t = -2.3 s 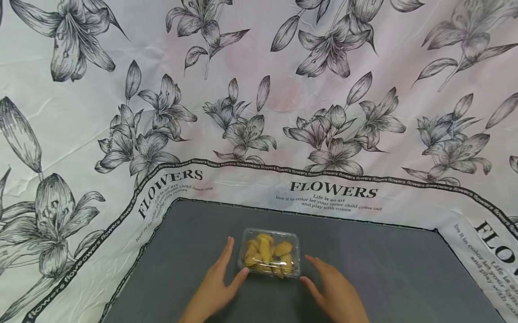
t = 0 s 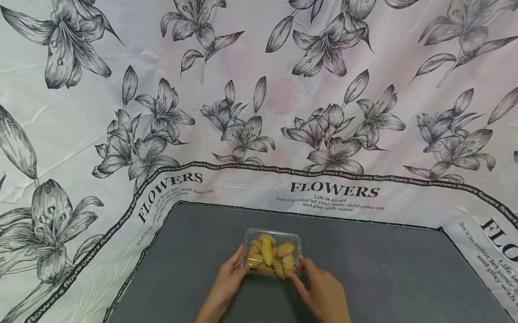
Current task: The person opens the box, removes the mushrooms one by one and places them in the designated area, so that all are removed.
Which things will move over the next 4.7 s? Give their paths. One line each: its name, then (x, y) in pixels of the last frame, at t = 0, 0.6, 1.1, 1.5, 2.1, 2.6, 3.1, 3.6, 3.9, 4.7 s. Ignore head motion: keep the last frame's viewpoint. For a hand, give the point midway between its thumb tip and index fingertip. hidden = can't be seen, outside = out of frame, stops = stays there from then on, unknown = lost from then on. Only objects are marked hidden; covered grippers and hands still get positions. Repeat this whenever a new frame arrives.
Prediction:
clear plastic hinged box: (272, 254) (271, 250) (269, 249) (271, 249) (271, 245) stops
right hand: (297, 270) (295, 260) (296, 250) (302, 238) (303, 217) (304, 212) (303, 216) (304, 219) stops

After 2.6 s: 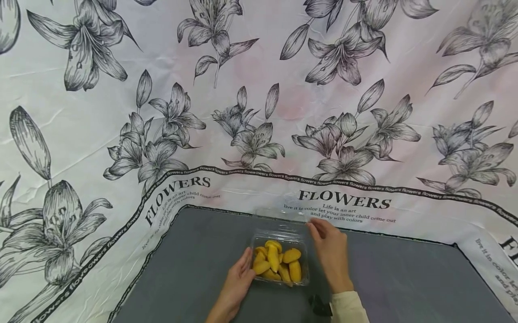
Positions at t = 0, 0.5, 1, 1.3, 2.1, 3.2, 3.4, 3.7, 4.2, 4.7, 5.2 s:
right hand: (313, 221) (311, 225) (312, 228) (312, 229) (311, 231) (309, 237) (310, 236) (311, 239) (298, 258) (298, 256) (308, 248)

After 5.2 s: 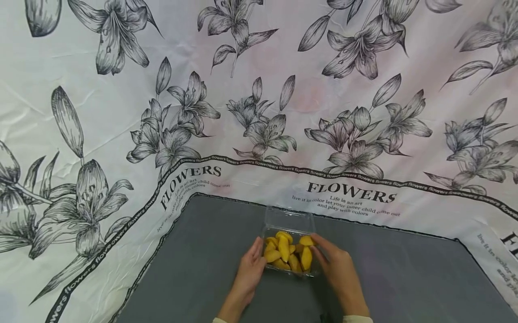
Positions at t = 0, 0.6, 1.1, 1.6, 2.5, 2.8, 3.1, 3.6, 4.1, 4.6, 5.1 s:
yellow mushroom: (307, 252) (324, 247) (328, 245) (333, 246) (334, 249) (336, 247) stops
right hand: (316, 239) (331, 237) (334, 235) (337, 237) (339, 244) (338, 239) (333, 234) (300, 230) (288, 234) stops

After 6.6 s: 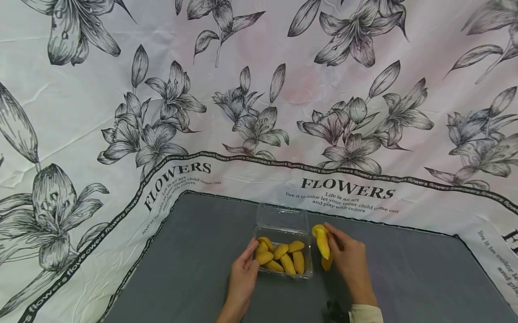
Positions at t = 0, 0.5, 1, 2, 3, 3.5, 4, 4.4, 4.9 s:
bright yellow mushroom: (321, 240) (340, 245) (351, 252) (352, 257) (356, 257) (357, 257) (361, 255) stops
right hand: (331, 228) (350, 232) (359, 239) (357, 244) (362, 246) (362, 242) (337, 229) (311, 231) (278, 245)

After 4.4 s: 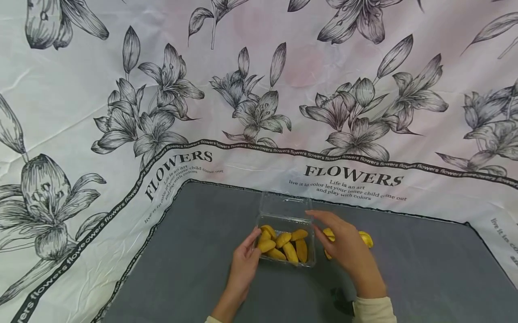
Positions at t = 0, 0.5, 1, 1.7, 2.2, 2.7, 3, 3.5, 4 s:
yellow mushroom: (271, 250) (271, 250) (265, 248) (267, 246) (273, 245) (288, 240) (301, 232) (323, 228) (345, 231)
right hand: (313, 221) (279, 235) (268, 246) (272, 244) (280, 236) (293, 227) (307, 220) (330, 216) (353, 218)

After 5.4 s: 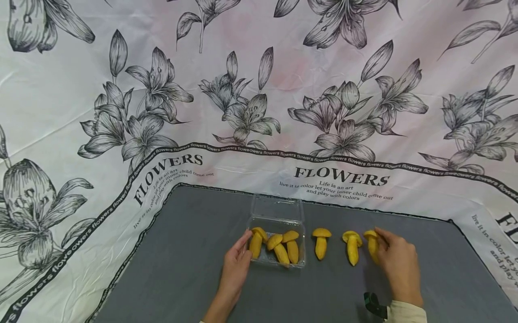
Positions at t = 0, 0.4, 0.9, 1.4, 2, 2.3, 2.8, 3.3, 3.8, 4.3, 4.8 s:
yellow mushroom: (373, 245) (376, 250) (377, 251) stops
right hand: (381, 234) (383, 238) (384, 238) (386, 240) (385, 236) (377, 230) (315, 219) (279, 228) (266, 231) (261, 231) (263, 227)

